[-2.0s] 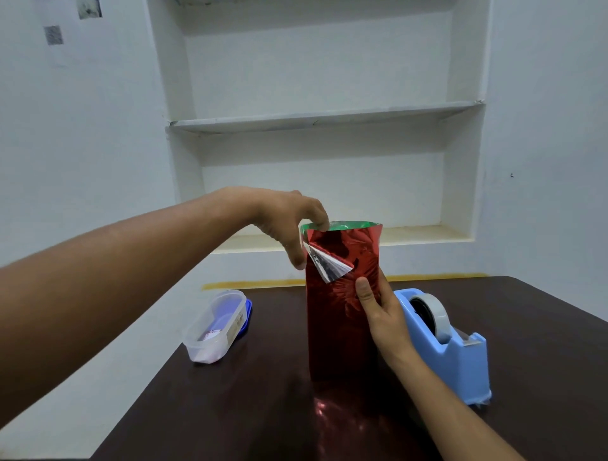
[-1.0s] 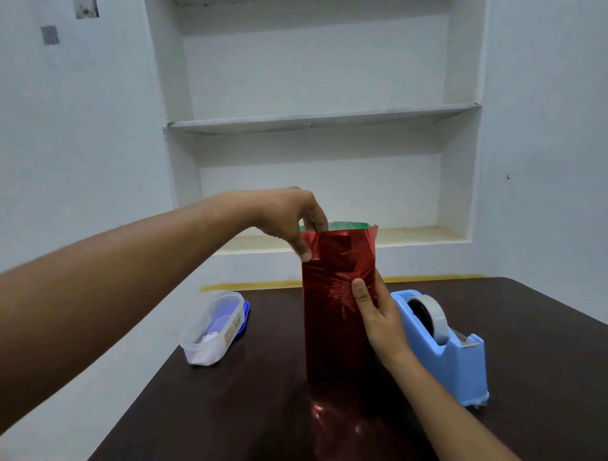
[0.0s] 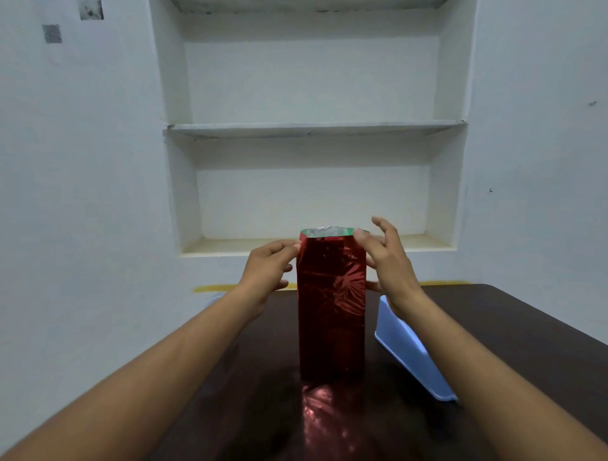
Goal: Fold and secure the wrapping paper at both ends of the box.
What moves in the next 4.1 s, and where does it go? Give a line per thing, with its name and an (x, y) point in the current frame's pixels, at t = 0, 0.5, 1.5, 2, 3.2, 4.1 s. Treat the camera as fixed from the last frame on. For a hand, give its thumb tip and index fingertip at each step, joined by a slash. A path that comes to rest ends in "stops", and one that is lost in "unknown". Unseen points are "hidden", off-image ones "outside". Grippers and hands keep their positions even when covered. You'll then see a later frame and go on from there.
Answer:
piece of clear tape: hidden hidden hidden hidden (452, 342) (367, 243)
left hand: (300, 245)/(306, 248) (327, 259)/(326, 251) (328, 265)/(324, 250) stops
right hand: (356, 228)/(366, 217) (332, 255)/(329, 249) (329, 264)/(324, 258) (416, 287)/(407, 293) (453, 352)/(463, 354) (367, 242)/(373, 234)

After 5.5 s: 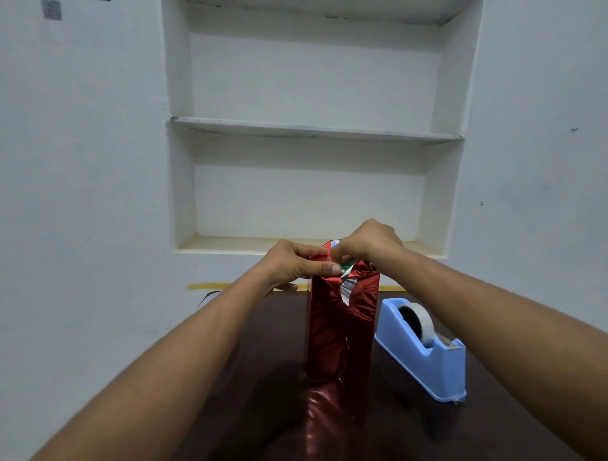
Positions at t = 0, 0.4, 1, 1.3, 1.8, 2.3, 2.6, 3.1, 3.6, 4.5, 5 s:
left hand: (342, 268)/(335, 252) (342, 269)/(334, 255) (341, 269)/(336, 252) (341, 269)/(336, 253) (364, 275)/(354, 255) (348, 217)/(351, 232) (359, 237)/(357, 233) (360, 274)/(354, 254) stops
right hand: (332, 257)/(350, 252) (332, 258)/(345, 239) (342, 266)/(339, 258) (337, 267)/(338, 239) (370, 257)/(365, 255) (367, 252)/(358, 256) (367, 258)/(351, 255) (365, 274)/(351, 256) (442, 325)/(435, 333) (457, 340)/(444, 342) (459, 368)/(456, 363)

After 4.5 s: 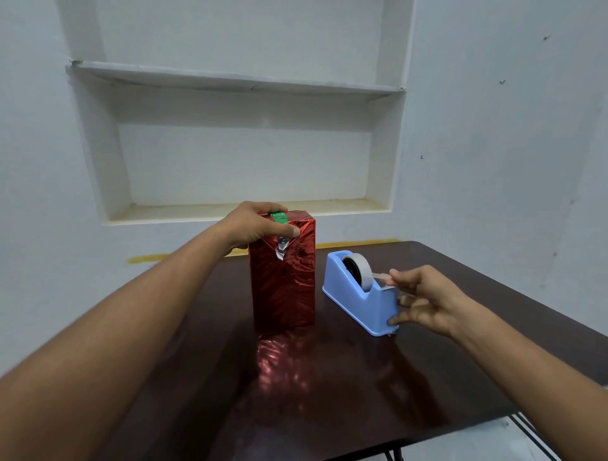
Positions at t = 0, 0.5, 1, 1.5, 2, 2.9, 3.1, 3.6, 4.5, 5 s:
piece of clear tape: hidden hidden (389, 295) (388, 283) (323, 224) (287, 212) (286, 213) (285, 214) hidden hidden
right hand: (389, 282)/(377, 285) (391, 306)/(389, 302) (399, 299)/(396, 305) (396, 283)/(391, 286) (327, 225)/(325, 221) (295, 209)/(295, 209) (292, 209)/(294, 210) (288, 216)/(297, 213) (289, 220)/(284, 202) (291, 214)/(285, 209)

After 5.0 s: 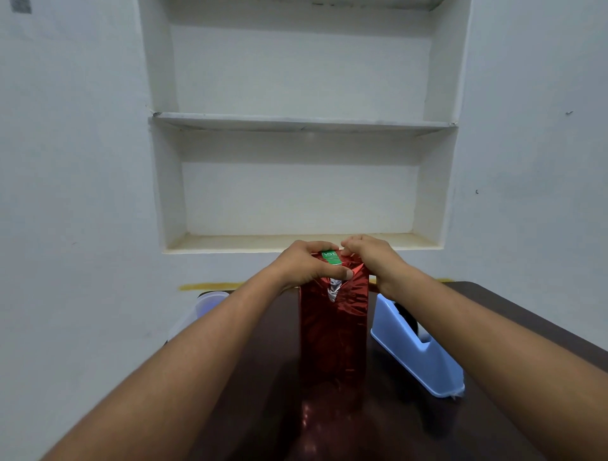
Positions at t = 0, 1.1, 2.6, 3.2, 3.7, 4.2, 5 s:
left hand: (350, 277)/(340, 252) (343, 246)/(339, 246) (324, 259)/(323, 254) (321, 259)/(319, 251) stops
right hand: (344, 253)/(338, 247) (347, 238)/(341, 248) (342, 256)/(345, 238) (447, 323)/(459, 330) (424, 331)/(432, 343) (438, 320)/(428, 319) (444, 358)/(446, 360)

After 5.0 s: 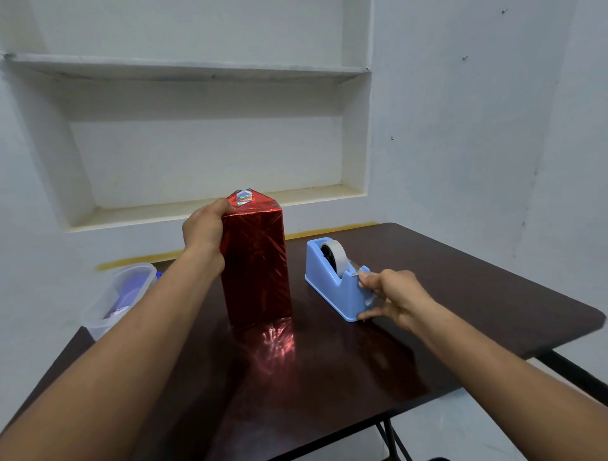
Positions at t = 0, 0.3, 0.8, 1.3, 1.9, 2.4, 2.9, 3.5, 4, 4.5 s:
piece of clear tape: hidden (362, 276) (350, 244) (284, 188) (240, 194) (243, 204) (246, 206) (246, 206) (246, 206) hidden
right hand: (356, 285)/(358, 287) (360, 284)/(363, 288) (356, 245)/(346, 244) (287, 183)/(285, 178) (240, 193)/(236, 193) (242, 200)/(238, 201) (240, 206)/(234, 182) (255, 199)/(257, 169) (262, 203)/(257, 184) (241, 201)/(257, 202)

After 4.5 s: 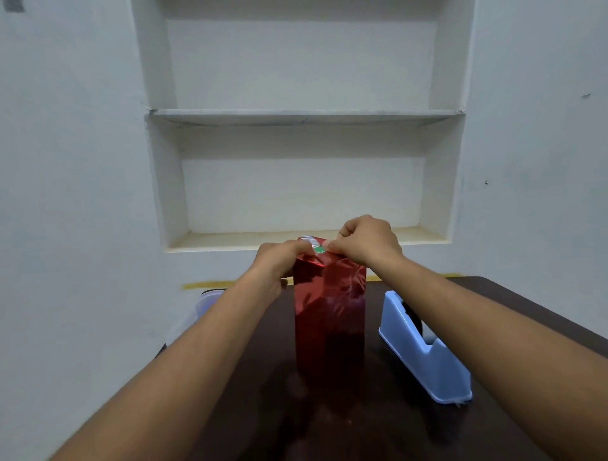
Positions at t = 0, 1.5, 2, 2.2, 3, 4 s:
box wrapped in red foil paper: (330, 308) (338, 312) (337, 316) stops
left hand: (314, 254)/(310, 250) (340, 241)/(335, 244) (335, 250)/(330, 248) (333, 253)/(327, 248) (324, 255)/(327, 245) (317, 256)/(315, 262)
right hand: (324, 245)/(340, 247) (362, 281)/(338, 235) (357, 264)/(349, 222) (353, 256)/(343, 226) (350, 261)/(338, 238) (342, 256)/(334, 243)

